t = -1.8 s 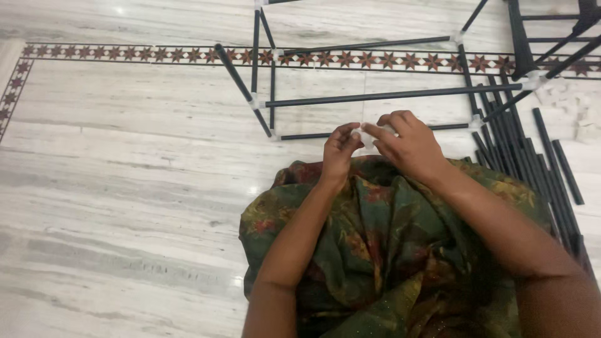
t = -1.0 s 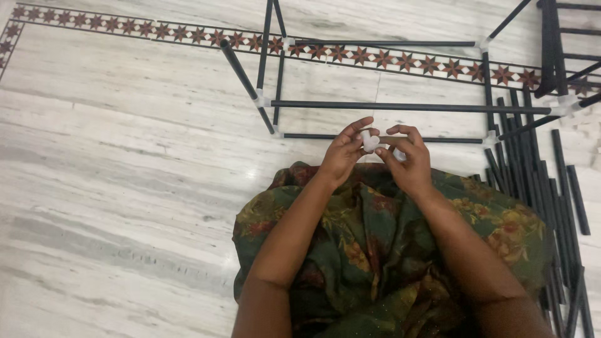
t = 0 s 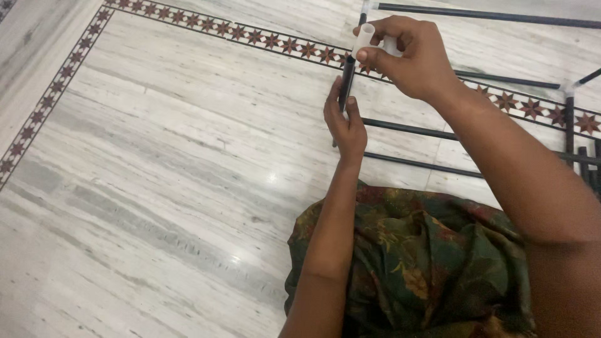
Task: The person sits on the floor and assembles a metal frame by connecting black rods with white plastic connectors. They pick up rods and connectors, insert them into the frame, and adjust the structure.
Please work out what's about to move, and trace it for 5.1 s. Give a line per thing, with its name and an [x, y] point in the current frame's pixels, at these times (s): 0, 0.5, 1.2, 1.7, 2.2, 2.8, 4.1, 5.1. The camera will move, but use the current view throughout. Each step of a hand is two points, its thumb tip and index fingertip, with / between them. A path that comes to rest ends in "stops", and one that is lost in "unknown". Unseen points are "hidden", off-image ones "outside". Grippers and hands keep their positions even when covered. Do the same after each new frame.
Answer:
white plastic connector: [364, 39] [354, 46] [346, 55] [339, 57] [367, 46] stops
white plastic connector: [392, 44] [386, 47] [377, 53] [362, 59] hidden hidden [481, 191] outside
black rod frame with white joints: [460, 99] [460, 99] [460, 99] [460, 99] [467, 108] [473, 124] [542, 119] [542, 119]
left hand: [352, 95]/[338, 79] [344, 99]/[342, 84] [343, 97]/[340, 82] [338, 104]/[335, 90] [342, 111]/[333, 101] [406, 135]/[384, 118] [497, 204]/[497, 195] [504, 191]/[515, 166]
right hand: [360, 56]/[362, 38] [352, 66]/[355, 49] [344, 73]/[358, 51] [326, 70]/[343, 55] [515, 164]/[528, 149] [517, 197]/[522, 184] [507, 204]/[512, 189] outside

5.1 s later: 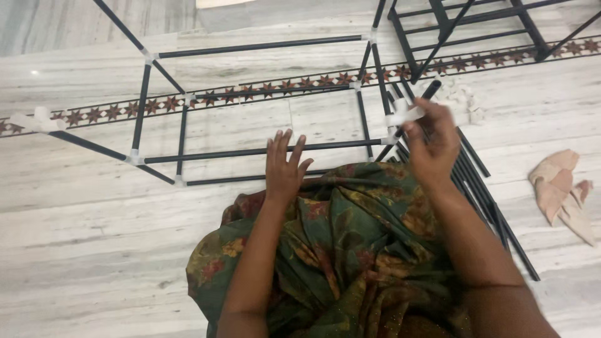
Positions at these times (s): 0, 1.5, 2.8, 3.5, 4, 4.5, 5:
white plastic connector: [404, 115] [444, 62] [440, 74] [390, 105] stops
left hand: [311, 159]/[303, 138] [297, 147]/[295, 133] [294, 148]/[293, 135] [290, 150]/[288, 136] [250, 145]/[247, 148] [243, 138]/[229, 129] [287, 151]/[268, 137]
right hand: [406, 122]/[414, 104] [423, 81]/[450, 50] [408, 76]/[440, 58] [473, 130]/[500, 105] [473, 188]/[482, 182] [472, 197]/[485, 182] [478, 189]/[483, 188]

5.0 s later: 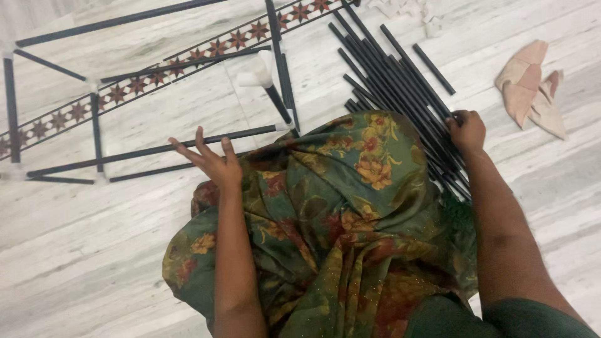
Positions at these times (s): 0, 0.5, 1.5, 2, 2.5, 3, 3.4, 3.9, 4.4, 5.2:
long black rod: [439, 111] [453, 96] [302, 134] [176, 166] [73, 191] [105, 172] [117, 173] [93, 156] [108, 140] [70, 155]
left hand: [224, 136]/[198, 126] [231, 130]/[207, 117] [257, 133]/[243, 125] [5, 229]/outside outside outside outside outside outside outside
right hand: [448, 118]/[454, 115] [454, 95]/[458, 97] unknown

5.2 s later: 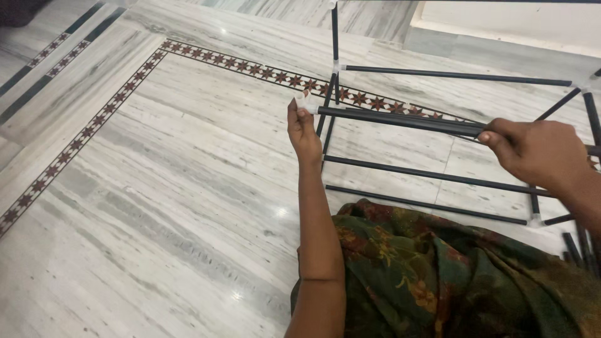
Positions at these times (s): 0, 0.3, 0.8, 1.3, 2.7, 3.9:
white plastic connector: [306, 103] [299, 107] [302, 103] [299, 101] [396, 121] [396, 121]
long black rod: [455, 129] [450, 139] [449, 144] [454, 122] [490, 133] [483, 132]
left hand: [303, 110]/[302, 96] [298, 112]/[296, 98] [298, 109]/[294, 96] [295, 107]/[291, 95] outside outside
right hand: [486, 141]/[500, 142] [470, 143]/[484, 144] [459, 148]/[469, 151] [458, 134]/[470, 121] outside outside

